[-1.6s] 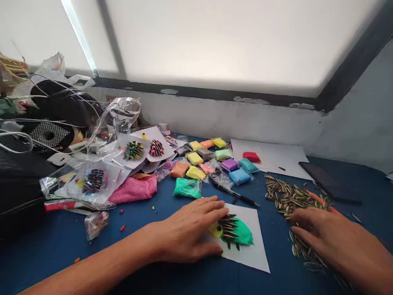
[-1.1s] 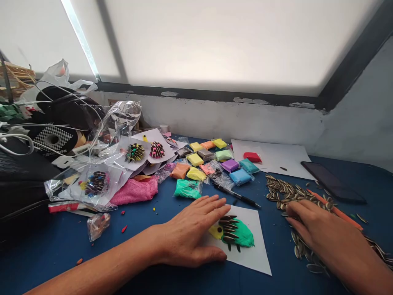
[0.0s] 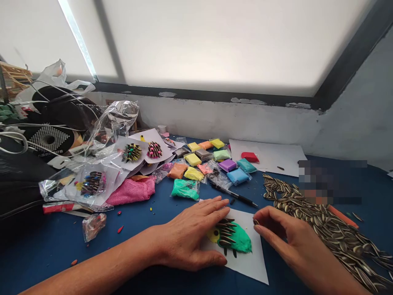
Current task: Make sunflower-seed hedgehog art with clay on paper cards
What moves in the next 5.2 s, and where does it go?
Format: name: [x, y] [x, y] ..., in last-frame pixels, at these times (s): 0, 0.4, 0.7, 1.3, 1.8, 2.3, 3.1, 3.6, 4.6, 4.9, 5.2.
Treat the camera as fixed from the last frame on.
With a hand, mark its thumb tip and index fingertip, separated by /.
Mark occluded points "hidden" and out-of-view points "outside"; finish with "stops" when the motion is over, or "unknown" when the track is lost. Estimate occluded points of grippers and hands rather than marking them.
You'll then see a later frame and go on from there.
striped sunflower seed: [256, 222] [244, 224] [239, 224] stops
left hand: [225, 271]/[232, 211] [224, 271]/[234, 216] [224, 270]/[237, 219] [224, 270]/[237, 219] [223, 269]/[238, 221] [226, 270]/[236, 216] unknown
right hand: [254, 222]/[254, 229] [248, 225]/[243, 231] [245, 226]/[237, 228] [242, 225]/[237, 235] [242, 226]/[237, 237] [279, 200]/[273, 200] [274, 204]/[273, 212] [268, 213]/[268, 216] [250, 232]/[242, 239] [245, 230]/[238, 234] [244, 228]/[237, 235]

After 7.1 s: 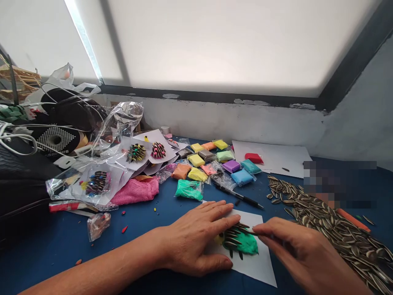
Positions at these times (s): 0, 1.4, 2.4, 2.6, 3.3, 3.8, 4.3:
striped sunflower seed: [252, 234] [241, 233] stops
striped sunflower seed: hidden hidden hidden hidden hidden [266, 230] [256, 230]
right hand: [259, 233]/[250, 236] [247, 233]/[241, 238] [277, 214]/[275, 223] [291, 214]/[291, 221] [289, 213]/[287, 220] [267, 226]/[266, 233] [261, 229]/[257, 237]

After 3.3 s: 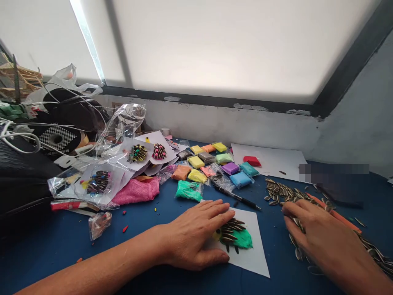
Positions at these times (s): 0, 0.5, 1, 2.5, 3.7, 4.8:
striped sunflower seed: hidden [263, 229] [253, 230] [236, 231] stops
right hand: [285, 213]/[283, 220] [264, 226]/[263, 233] [258, 229]/[254, 237] [248, 234]/[239, 240] [287, 218]/[283, 222] [264, 229]/[263, 238]

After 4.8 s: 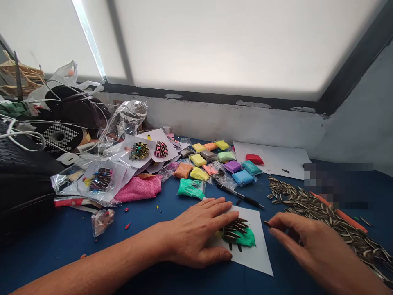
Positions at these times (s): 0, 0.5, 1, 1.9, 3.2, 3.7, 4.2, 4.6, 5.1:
striped sunflower seed: [267, 223] [272, 224] [271, 222] [240, 235] stops
striped sunflower seed: hidden hidden hidden hidden hidden hidden hidden [269, 234] [255, 227]
right hand: [268, 228]/[266, 237] [275, 221]/[269, 220] [272, 224]/[275, 234] [248, 235]/[240, 241] unknown

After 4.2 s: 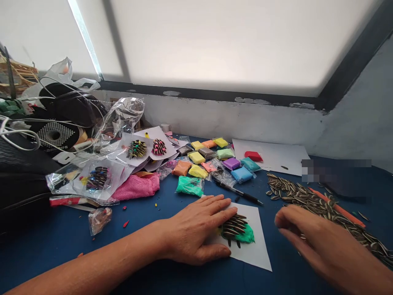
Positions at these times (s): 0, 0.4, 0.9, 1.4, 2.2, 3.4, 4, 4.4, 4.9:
striped sunflower seed: hidden [268, 229] [254, 223] [249, 221] stops

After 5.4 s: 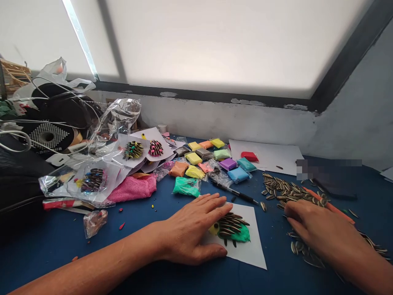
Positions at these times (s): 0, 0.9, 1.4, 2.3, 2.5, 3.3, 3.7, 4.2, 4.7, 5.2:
striped sunflower seed: [263, 206] [263, 206] [263, 206] [263, 206] [263, 206] [268, 208] [260, 224] [245, 227] [243, 230] [242, 232]
right hand: [289, 215]/[292, 226] [253, 225]/[247, 231] [249, 225]/[245, 232] [252, 225]/[247, 232] [273, 208]/[267, 211] [272, 210]/[264, 209] [264, 222]/[265, 231] [254, 231]/[245, 236] [251, 229]/[243, 237] [252, 232]/[245, 240]

